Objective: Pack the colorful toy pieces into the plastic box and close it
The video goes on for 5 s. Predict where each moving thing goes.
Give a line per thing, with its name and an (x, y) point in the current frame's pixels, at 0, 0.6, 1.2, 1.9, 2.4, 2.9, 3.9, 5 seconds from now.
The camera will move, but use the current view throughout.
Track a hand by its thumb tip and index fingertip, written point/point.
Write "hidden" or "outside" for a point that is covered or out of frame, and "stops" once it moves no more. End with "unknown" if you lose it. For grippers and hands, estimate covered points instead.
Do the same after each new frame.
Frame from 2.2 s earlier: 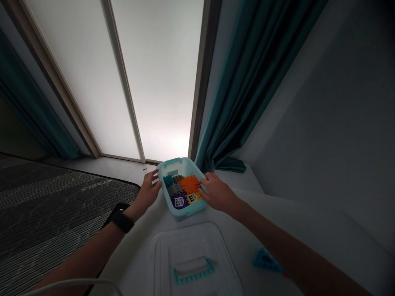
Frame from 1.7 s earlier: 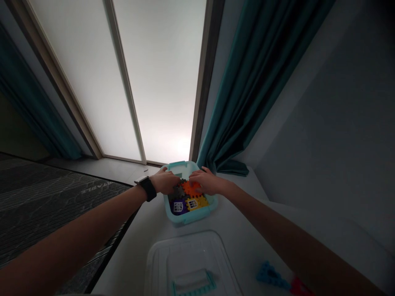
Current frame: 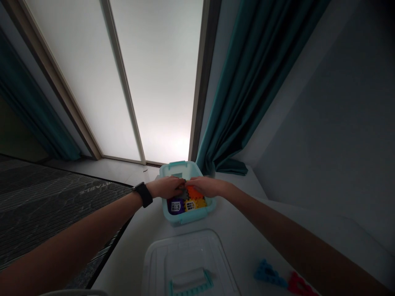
blue triangular toy piece: (268, 274) (268, 274) (268, 274) (276, 278) (280, 286) (265, 261) (184, 182) (176, 183)
red triangular toy piece: (300, 284) (300, 284) (300, 284) (305, 289) (301, 291) (287, 266) (213, 203) (188, 179)
left hand: (181, 192)/(183, 189) (180, 207)/(172, 205) (203, 202)/(200, 199) outside/(278, 261) (274, 290)/(275, 280) (260, 265)/(261, 254) (181, 185)/(182, 180) (175, 176)/(180, 178)
right hand: (194, 190)/(184, 191) (204, 191)/(196, 179) (224, 204)/(220, 185) outside/(299, 273) outside/(297, 286) (291, 275)/(274, 258) (216, 208)/(205, 199) (193, 181)/(188, 177)

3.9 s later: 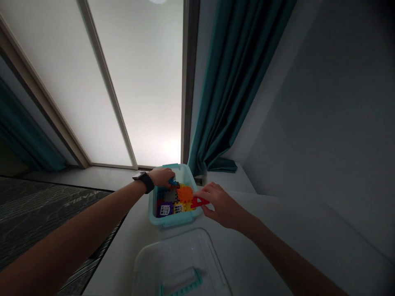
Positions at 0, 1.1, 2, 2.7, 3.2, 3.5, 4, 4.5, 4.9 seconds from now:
blue triangular toy piece: (173, 183) (165, 186) (162, 189) (162, 188) stops
red triangular toy piece: (199, 201) (177, 181) (175, 185) stops
small white toy piece: hidden hidden hidden hidden hidden hidden (324, 285) (318, 275) (317, 279)
left hand: (170, 186)/(172, 182) (164, 178)/(169, 180) (164, 183)/(168, 186) (162, 182)/(167, 186) (166, 177)/(170, 179) (177, 180)/(182, 182) (237, 203)/(238, 205) (288, 260)/(289, 262) (283, 260)/(285, 263)
right hand: (202, 206)/(192, 198) (181, 182)/(177, 179) (174, 186)/(174, 182) (181, 184)/(175, 185) (180, 178)/(174, 181) (192, 183)/(182, 185) (259, 217)/(247, 214) (316, 280)/(299, 261) (310, 286)/(304, 273)

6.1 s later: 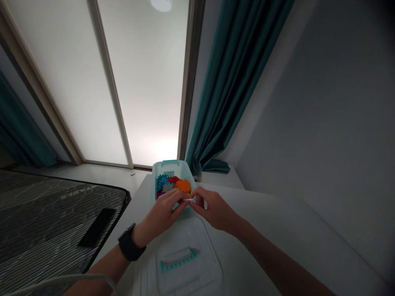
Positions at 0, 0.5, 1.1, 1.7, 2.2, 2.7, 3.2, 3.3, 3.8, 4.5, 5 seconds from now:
teal plastic box: (173, 183) (173, 183) (173, 183) (173, 183) (173, 183) (173, 183) (173, 183) (173, 183) (173, 183) (175, 198) (185, 212)
clear lid with teal handle: (179, 257) (179, 257) (179, 257) (179, 257) (178, 261) (178, 253) (173, 209) (175, 200) (175, 185) (177, 188) (186, 198)
small white toy piece: (189, 200) (180, 171) (181, 174) hidden hidden hidden hidden hidden hidden hidden hidden
left hand: (189, 203)/(189, 205) (165, 197)/(170, 200) (160, 198)/(165, 205) (153, 196)/(153, 181) (131, 246)/(137, 235) (130, 258)/(139, 238) (150, 189)/(157, 175) (156, 173)/(163, 168) (168, 156)/(169, 159) (161, 165)/(161, 165) (157, 193)/(157, 191)
right hand: (190, 205)/(192, 204) (183, 171)/(183, 171) (184, 173)/(182, 174) (197, 188)/(195, 178) (212, 242)/(207, 224) (222, 266)/(217, 247) (200, 265)/(197, 243) (194, 258)/(191, 236) (176, 238)/(174, 220) (193, 216)/(192, 202) (222, 206)/(217, 195)

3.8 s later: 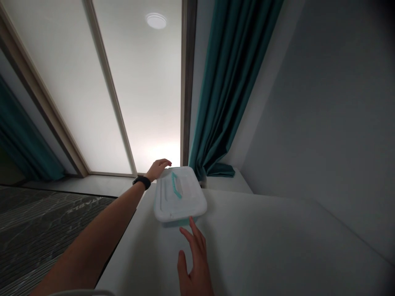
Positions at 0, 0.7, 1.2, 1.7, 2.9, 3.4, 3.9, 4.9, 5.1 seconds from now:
teal plastic box: (180, 201) (180, 207) (190, 222) (208, 227) stops
clear lid with teal handle: (179, 192) (182, 195) (191, 207) (208, 209) (200, 209) (206, 209) stops
left hand: (170, 164)/(172, 166) (164, 173)/(164, 173) (161, 202)/(161, 200) (173, 210)/(178, 202) (168, 218)/(174, 206) (181, 218)/(180, 207) (177, 216)/(181, 200) (185, 206)/(184, 191) (175, 205)/(176, 196)
right hand: (183, 250)/(179, 231) (200, 226)/(197, 210) (229, 213)/(223, 201) (247, 215)/(238, 202) (235, 215)/(231, 204) (243, 209)/(237, 195) (239, 211)/(228, 202) (230, 202)/(221, 194) (230, 203)/(220, 194)

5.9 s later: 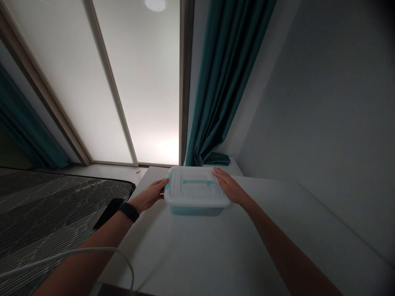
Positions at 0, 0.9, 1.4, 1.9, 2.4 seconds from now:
left hand: (170, 179)/(176, 183) (172, 188)/(171, 171) (172, 181)/(174, 168) (171, 181)/(176, 172) (172, 200)/(176, 186)
right hand: (218, 179)/(210, 173) (218, 185)/(222, 171) (220, 189)/(223, 174) (226, 199)/(219, 189) (224, 186)/(219, 174)

